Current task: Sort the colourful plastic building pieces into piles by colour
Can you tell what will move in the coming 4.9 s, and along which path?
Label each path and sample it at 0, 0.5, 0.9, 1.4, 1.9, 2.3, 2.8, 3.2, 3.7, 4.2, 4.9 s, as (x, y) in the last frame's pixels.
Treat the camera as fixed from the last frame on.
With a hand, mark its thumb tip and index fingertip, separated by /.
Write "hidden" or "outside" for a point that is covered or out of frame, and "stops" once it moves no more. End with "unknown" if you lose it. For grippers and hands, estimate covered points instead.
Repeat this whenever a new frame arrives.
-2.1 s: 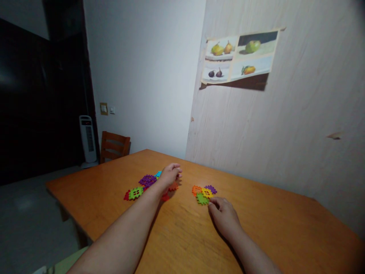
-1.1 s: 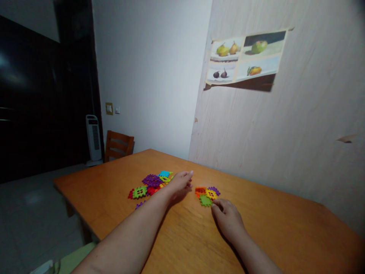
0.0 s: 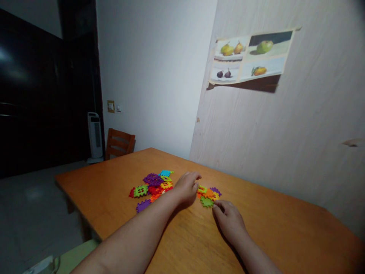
lime green open frame tile: (167, 179) (171, 175) (174, 173) (194, 188) (193, 187) stops
purple toothed tile: hidden hidden hidden (164, 183) (164, 183) (172, 185) (185, 187) (197, 190) (197, 196) stops
purple toothed frame tile: (153, 179) (153, 179) (153, 179) (153, 179) (153, 179) (153, 179) (153, 179) (153, 179) (153, 179) (160, 178) (170, 176)
left hand: (196, 183)/(200, 179) (173, 183)/(173, 177) (174, 178)/(173, 179) (189, 186)/(190, 183) (198, 194)/(201, 191) (173, 185)/(172, 180) unknown

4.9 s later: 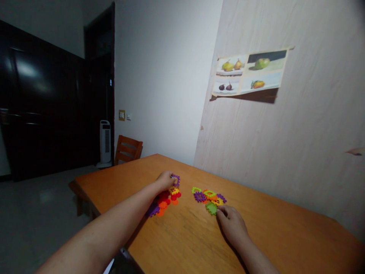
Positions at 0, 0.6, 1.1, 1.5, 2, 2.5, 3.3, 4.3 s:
purple toothed frame tile: (176, 180) (200, 197) (200, 197) (200, 197) (200, 197) (200, 197) (200, 197) hidden
yellow window tile: (174, 190) (174, 190) (182, 185) (208, 191) stops
light blue square tile: (171, 178) (171, 178) (171, 178) (171, 178) (174, 177) (184, 181) (204, 189) (204, 189)
light blue frame tile: (167, 182) (167, 182) (167, 182) (167, 182) hidden hidden (171, 181) (201, 199)
left hand: (175, 179)/(174, 182) (178, 184)/(177, 181) (183, 190)/(180, 185) (193, 178)/(192, 180) (177, 179)/(171, 177) unknown

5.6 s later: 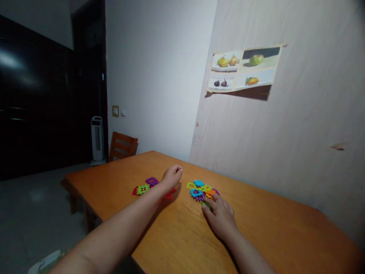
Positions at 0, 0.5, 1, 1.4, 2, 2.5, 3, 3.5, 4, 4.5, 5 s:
dark purple toothed tile: (152, 181) (152, 181) (160, 182) (180, 175) (200, 181) stops
dark purple toothed tile: hidden hidden hidden (151, 181) hidden hidden hidden (165, 168) (196, 179) stops
orange open frame tile: hidden (170, 185) (170, 185) (170, 185) (170, 185) (170, 185) (170, 185) (170, 185) (172, 184) (174, 183) (180, 179)
left hand: (182, 170)/(183, 172) (149, 170)/(150, 176) (159, 183)/(161, 185) (179, 175)/(179, 177) (160, 164)/(162, 165) (158, 183)/(157, 180) (163, 177)/(162, 177) (163, 168)/(163, 171) (180, 170)/(179, 170) (175, 188)/(171, 185) (176, 179)/(177, 178)
right hand: (206, 206)/(205, 200) (212, 203)/(211, 202) stops

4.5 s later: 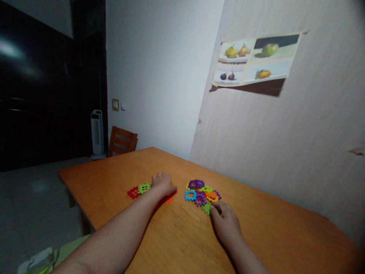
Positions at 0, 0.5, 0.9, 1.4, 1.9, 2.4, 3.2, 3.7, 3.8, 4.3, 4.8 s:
light blue frame tile: (190, 196) (190, 196) (190, 196) (196, 195) (197, 195) stops
orange open frame tile: (173, 185) (179, 182) (201, 190) stops
dark red toothed tile: hidden hidden hidden hidden hidden hidden hidden hidden hidden (165, 186) (179, 174)
left hand: (174, 187)/(170, 184) (175, 179)/(176, 177) (189, 179)/(188, 181) (195, 198)/(195, 198) (198, 187)/(199, 185) (217, 197)/(211, 188) (162, 174)/(161, 172) (164, 206)/(159, 181) (168, 202)/(163, 180) (171, 194)/(170, 185) (182, 176)/(179, 181)
right hand: (214, 208)/(211, 207) (214, 208)/(211, 207) (214, 208)/(210, 208) (214, 207)/(210, 207) (217, 204)/(213, 202) stops

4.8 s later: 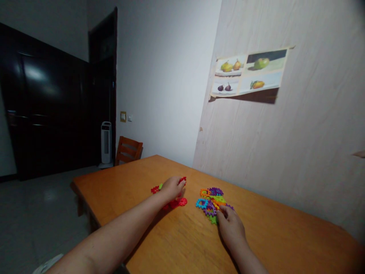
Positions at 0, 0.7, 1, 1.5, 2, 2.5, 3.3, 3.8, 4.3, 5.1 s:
dark red toothed tile: (182, 180) (210, 203) (210, 203) (210, 203) (210, 203) (210, 203) hidden hidden hidden hidden
green window tile: (161, 186) (166, 187) (167, 187) (172, 177) (203, 193) (195, 193) stops
purple open frame tile: hidden hidden hidden hidden (166, 188) (170, 187) (204, 197) (204, 197) (204, 197) hidden
solid violet square tile: (151, 206) (151, 206) (151, 206) (151, 206) (151, 206) (151, 206) (151, 206) (151, 206) (160, 197) (207, 195)
left hand: (185, 182)/(182, 188) (170, 184)/(168, 181) (170, 187)/(166, 187) (170, 173)/(170, 178) (193, 184)/(193, 184) (172, 189)/(169, 186) (187, 181)/(187, 177) (173, 176)/(172, 177) (160, 203)/(160, 203) (191, 182)/(190, 180)

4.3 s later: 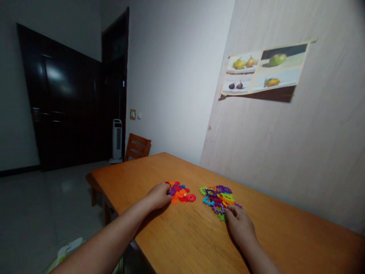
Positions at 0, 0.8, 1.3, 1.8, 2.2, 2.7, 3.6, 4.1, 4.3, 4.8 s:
solid violet square tile: (172, 191) (216, 193) (216, 193) (216, 193) (216, 193) (216, 193) (216, 193) hidden hidden hidden
purple square tile: hidden hidden hidden (181, 190) (181, 189) (182, 188) (188, 180) (220, 189) stops
left hand: (169, 198)/(169, 197) (200, 179)/(199, 177) (176, 192)/(177, 189) (177, 193)/(178, 191) (176, 197)/(181, 188) (179, 194)/(177, 189) (187, 186)/(187, 180) (212, 183)/(208, 174) (198, 173)/(199, 171) (169, 189)/(165, 187)

